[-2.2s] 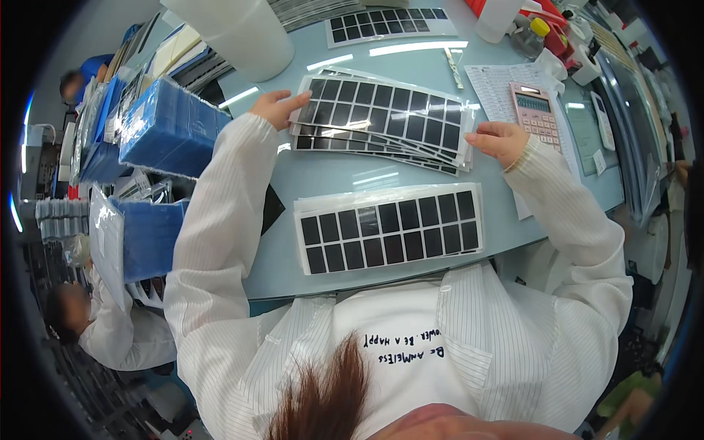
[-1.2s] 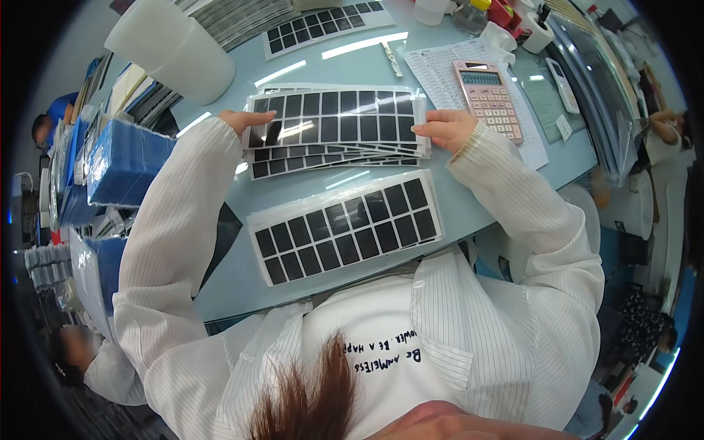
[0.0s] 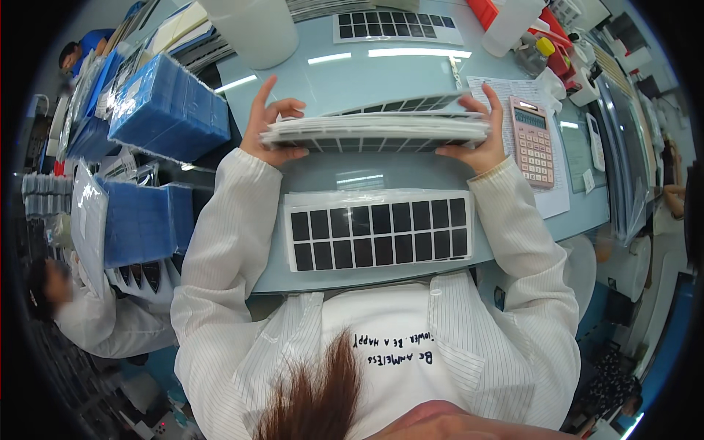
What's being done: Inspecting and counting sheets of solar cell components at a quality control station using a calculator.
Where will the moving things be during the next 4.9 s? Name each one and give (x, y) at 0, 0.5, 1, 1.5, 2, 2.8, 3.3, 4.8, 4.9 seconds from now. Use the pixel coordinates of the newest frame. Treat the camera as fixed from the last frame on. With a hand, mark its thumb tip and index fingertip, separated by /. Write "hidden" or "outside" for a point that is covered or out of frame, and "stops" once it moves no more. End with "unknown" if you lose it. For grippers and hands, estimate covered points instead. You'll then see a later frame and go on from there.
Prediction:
stack of bagged sheets with black rectangles: (375, 132) (373, 133) (375, 130) (354, 131) (353, 81) (321, 134) (326, 143) (337, 138) (337, 137)
left hand: (305, 156)/(285, 81) (277, 109)/(287, 108) (285, 105)/(284, 96) (292, 102)/(296, 111) (238, 93)/(265, 87) (304, 113)/(352, 105) (308, 122)/(359, 115) (322, 142)/(348, 126) (323, 143)/(349, 125)
right hand: (437, 152)/(482, 86) (436, 153)/(454, 107) (439, 148)/(465, 84) (385, 144)/(386, 107) (380, 95)/(383, 76) (377, 197)/(375, 131) (372, 219)/(379, 142) (361, 141)/(364, 115) (362, 137)/(365, 113)

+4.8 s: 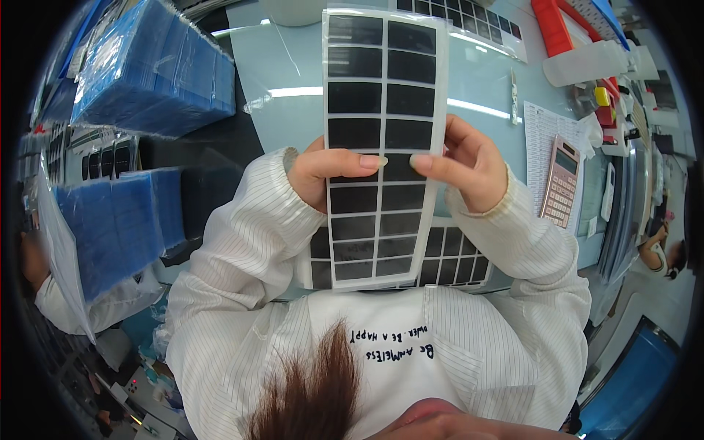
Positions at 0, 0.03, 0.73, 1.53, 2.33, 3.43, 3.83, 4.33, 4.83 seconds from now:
stack of bagged sheets with black rectangles: (384, 148) (384, 148) (387, 149) (382, 154) (383, 160) stops
small bunch of black-grid sheets: hidden hidden hidden hidden (400, 163) (468, 107) (464, 109) hidden hidden
small bunch of black-grid sheets: hidden hidden hidden hidden hidden hidden hidden (441, 154) (474, 109)
left hand: (374, 162)/(397, 133) (375, 164)/(398, 131) (376, 171)/(406, 140) (369, 147)/(395, 142) (369, 148)/(383, 150) (363, 141)/(380, 143) (358, 146)/(374, 153) (369, 145)/(380, 150) (369, 147)/(384, 147)
right hand: (417, 165)/(416, 121) (418, 160)/(417, 118) (432, 92)/(424, 73) (424, 96)/(428, 78) (420, 161)/(427, 136) (486, 90)/(485, 83) (473, 100)/(492, 71) (459, 131)/(453, 115) (499, 87)/(493, 78)

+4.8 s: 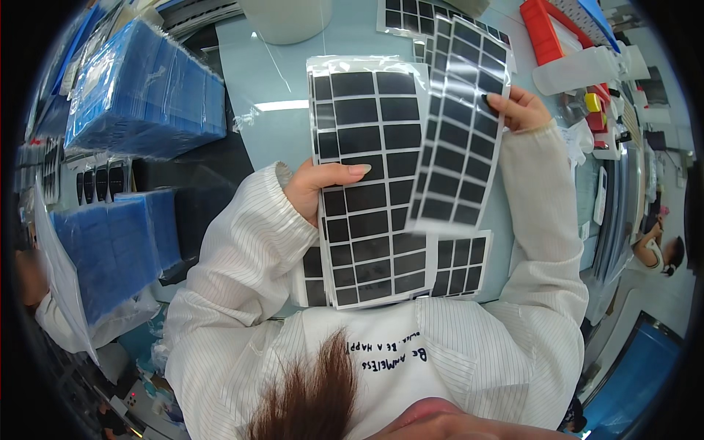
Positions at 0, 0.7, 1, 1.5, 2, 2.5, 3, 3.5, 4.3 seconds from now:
stack of bagged sheets with black rectangles: (370, 181) (373, 179) (362, 181) (359, 180) (363, 177) (352, 180) (370, 177) (359, 178) (376, 173)
small bunch of black-grid sheets: (462, 123) (462, 100) hidden hidden hidden hidden hidden hidden hidden
small bunch of black-grid sheets: hidden (397, 184) (417, 176) (447, 143) (450, 124) hidden hidden hidden hidden
small bunch of black-grid sheets: hidden hidden hidden hidden hidden (407, 179) (456, 125) (451, 76) hidden
small bunch of black-grid sheets: hidden hidden hidden hidden hidden hidden hidden (400, 180) (464, 132)
left hand: (358, 170)/(372, 168) (349, 161)/(369, 174) (356, 157)/(374, 170) (355, 148)/(371, 156) (327, 154)/(354, 158) (358, 156)/(372, 160) (335, 151)/(359, 156) (357, 153)/(375, 158) (356, 153)/(371, 161)
right hand: (487, 100)/(481, 90) (443, 161)/(434, 138) (447, 159)/(444, 149) (482, 116)/(473, 110) (481, 96)/(495, 84) (438, 147)/(435, 135) (474, 98)/(487, 92) (430, 144)/(425, 129) (485, 85)/(486, 67)

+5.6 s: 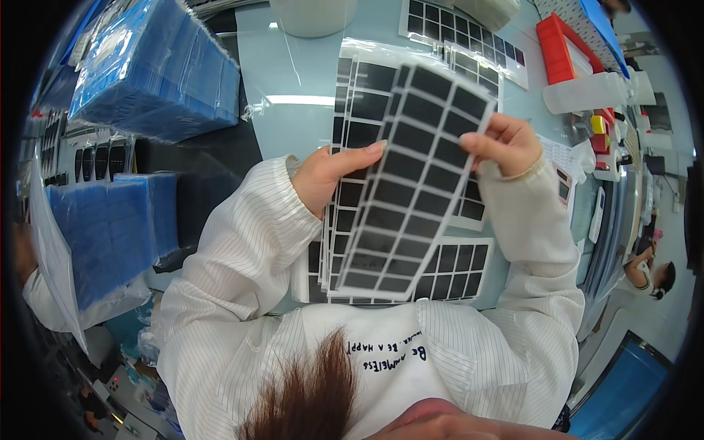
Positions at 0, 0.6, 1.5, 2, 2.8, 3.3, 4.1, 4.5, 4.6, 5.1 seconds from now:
stack of bagged sheets with black rectangles: (363, 176) (395, 175) (391, 174) (392, 179) (374, 176) (377, 161) (419, 157) (456, 128) (453, 121) (494, 145)
small bunch of black-grid sheets: (420, 178) (481, 147) hidden hidden hidden hidden hidden hidden hidden hidden
small bunch of black-grid sheets: hidden (406, 178) (477, 137) hidden hidden hidden hidden hidden hidden hidden
small bunch of black-grid sheets: hidden hidden hidden (415, 187) (426, 189) (482, 134) (498, 159) hidden hidden hidden
left hand: (376, 146)/(388, 153) (371, 153)/(387, 161) (360, 140)/(384, 152) (387, 153)/(394, 161) (370, 118)/(388, 151) (358, 104)/(379, 131) (399, 74)/(424, 85) (461, 70)/(434, 40) (451, 68)/(424, 36) (439, 256)/(483, 227)
right hand: (470, 142)/(461, 124) (504, 91)/(523, 72) (499, 88)/(516, 81) (467, 155)/(454, 133) (477, 146)/(470, 123) (510, 87)/(512, 81) (572, 161)/(590, 131) (536, 241)/(575, 232) (520, 240)/(568, 235) (515, 235)/(566, 230)

